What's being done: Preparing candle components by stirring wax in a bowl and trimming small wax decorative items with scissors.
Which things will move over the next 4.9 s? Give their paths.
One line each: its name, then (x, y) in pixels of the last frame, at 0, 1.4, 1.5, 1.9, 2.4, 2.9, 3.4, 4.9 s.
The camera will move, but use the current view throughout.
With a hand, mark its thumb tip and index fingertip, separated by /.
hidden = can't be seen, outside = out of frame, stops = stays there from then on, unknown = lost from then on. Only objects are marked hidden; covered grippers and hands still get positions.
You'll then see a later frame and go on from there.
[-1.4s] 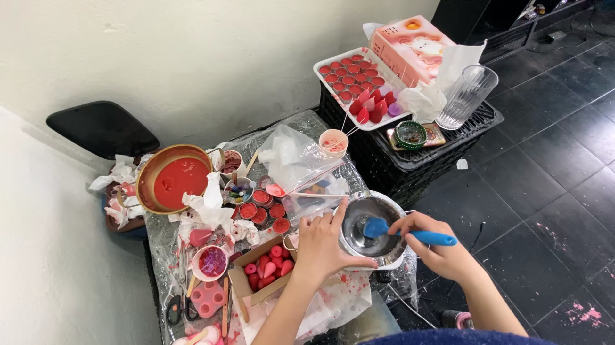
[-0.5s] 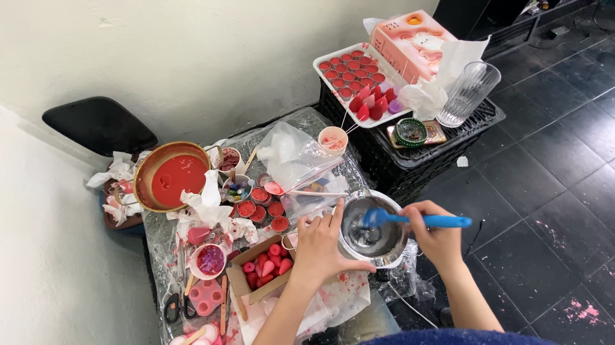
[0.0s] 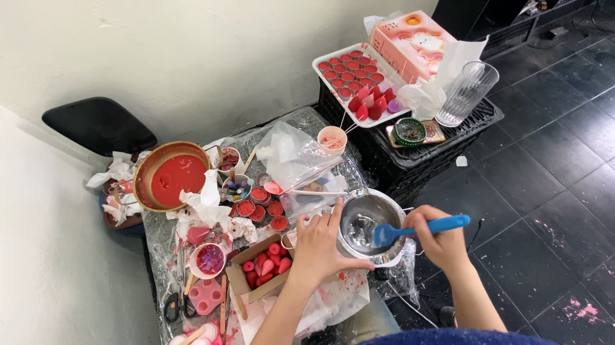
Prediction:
blue silicone spatula: (417, 229) (401, 194) (406, 197) (394, 206) (393, 206) (387, 214) (387, 214) (382, 195)
left hand: (374, 277)/(335, 198) (372, 271)/(337, 197) (373, 272)/(337, 198) (373, 274)/(339, 200) (370, 270)/(336, 204) (364, 278)/(334, 216) (324, 259)/(316, 242) (378, 203)/(375, 198)
right hand: (415, 215)/(408, 224) (402, 179)/(399, 177) (407, 181)/(404, 178) (404, 183)/(409, 172) (409, 191)/(440, 167) (416, 204)/(462, 187) (304, 305)/(300, 287) (395, 237)/(392, 224)

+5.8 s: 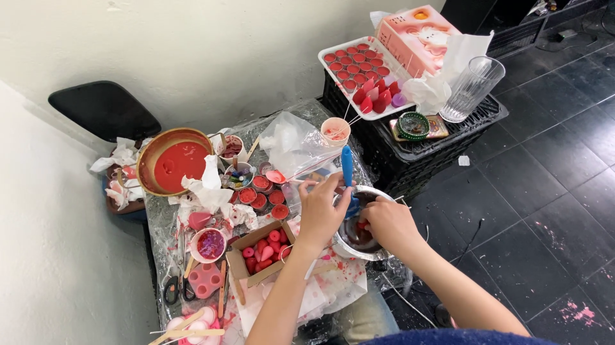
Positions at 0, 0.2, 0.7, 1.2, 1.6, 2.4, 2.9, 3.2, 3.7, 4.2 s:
red wax strawberry with wick: (362, 225) (356, 234) (364, 224) (387, 211) (387, 213) (382, 222) stops
left hand: (351, 190)/(350, 177) (349, 189)/(349, 176) (348, 190)/(342, 181) (347, 197)/(334, 176) (343, 193)/(328, 166) (360, 219)/(370, 215) (371, 228)/(373, 221) (370, 229)/(372, 221) (369, 231)/(370, 225) (368, 226)/(365, 222)
right hand: (367, 230)/(365, 225) (359, 239)/(355, 235) (367, 227)/(366, 219) (397, 214)/(389, 207) (397, 216)/(390, 207) (391, 225)/(384, 215) (390, 225)/(384, 215) stops

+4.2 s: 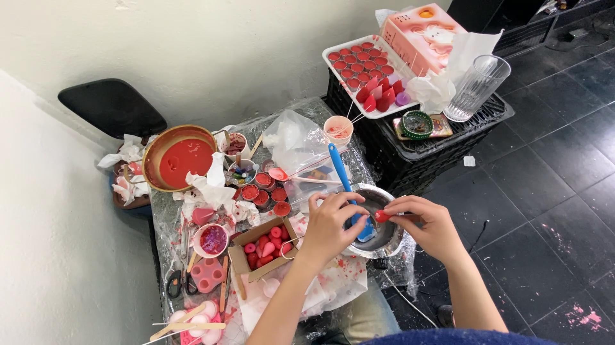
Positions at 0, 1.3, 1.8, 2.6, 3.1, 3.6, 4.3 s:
left hand: (366, 221)/(363, 217) (377, 222)/(369, 213) stops

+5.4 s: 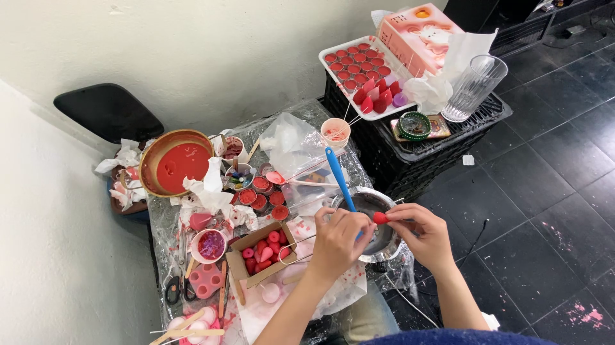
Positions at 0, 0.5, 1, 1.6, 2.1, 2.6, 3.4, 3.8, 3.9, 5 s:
blue silicone spatula: (346, 194) (346, 194) (346, 194) (346, 194) (346, 194) (346, 194) (347, 195) (339, 190) (340, 191) (332, 192)
red wax strawberry with wick: (381, 218) (382, 219) (387, 212) (387, 213) (391, 209) (391, 213) (387, 226) (376, 215) (369, 218) (356, 230)
left hand: (373, 226)/(366, 227) (371, 225)/(366, 223) (383, 230)/(379, 205) (372, 222)/(369, 202) (365, 224)/(366, 220) (362, 231)/(359, 229) (351, 189)/(333, 168) (345, 188)/(338, 183) (347, 192)/(338, 186) (339, 193)/(333, 185)
right hand: (392, 225)/(390, 216) (394, 225)/(392, 217) (399, 214)/(396, 207) (398, 216)/(391, 205) (400, 213)/(393, 204) (396, 219)/(395, 205) (393, 234)/(394, 225) (383, 220)/(379, 212) (376, 223)/(371, 215) (362, 237)/(357, 231)

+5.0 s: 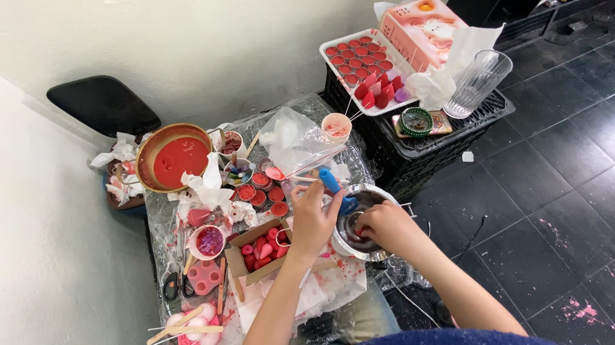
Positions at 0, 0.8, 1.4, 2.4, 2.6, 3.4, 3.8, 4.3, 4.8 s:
blue silicone spatula: (337, 193) (340, 199) (345, 205) stops
red wax strawberry with wick: (359, 230) (384, 222) (387, 216) (273, 290) (266, 288) (260, 293) (266, 280) (270, 274) (261, 294)
steel melting bowl with wire handle: (367, 222) (368, 224) (369, 229) (368, 235) stops
left hand: (343, 193)/(337, 185) (344, 195)/(331, 191) (349, 202)/(330, 189) (261, 306)/(251, 295) (261, 302)/(256, 295) stops
right hand: (365, 238)/(360, 231) (394, 226)/(390, 217) (399, 220)/(395, 208) (282, 293)/(274, 283) (273, 291)/(265, 284) (266, 292)/(256, 288) (271, 278)/(262, 272) (274, 270)/(265, 267) (267, 292)/(259, 287)

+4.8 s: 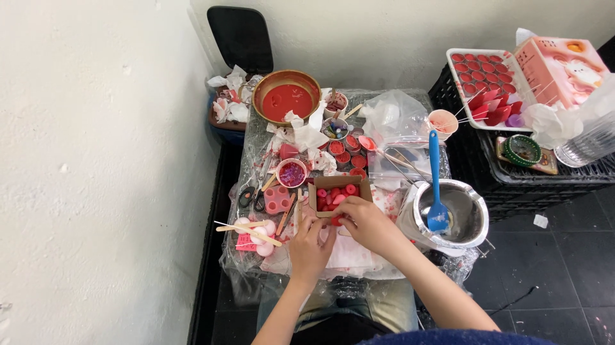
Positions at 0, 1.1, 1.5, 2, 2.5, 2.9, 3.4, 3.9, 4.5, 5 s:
red wax strawberry with wick: (336, 220) (332, 225) (330, 226) (332, 228) (332, 227) (331, 228) (331, 227) (332, 227) (330, 233) (330, 234)
left hand: (334, 228)/(328, 224) (335, 236)/(328, 221) (335, 233)/(327, 219) (335, 235)/(329, 219) (334, 236)/(330, 219) (335, 236)/(326, 220) (334, 235)/(328, 223) (335, 235)/(328, 224) (333, 247)/(321, 218) (332, 248)/(322, 220)
right hand: (341, 221)/(336, 214) (334, 229)/(332, 212) (335, 226)/(333, 220) (335, 224)/(335, 219) (336, 223)/(337, 217) (335, 224)/(337, 217) (335, 225)/(337, 218) (336, 225)/(337, 216) (334, 240)/(336, 228) (332, 241)/(336, 228)

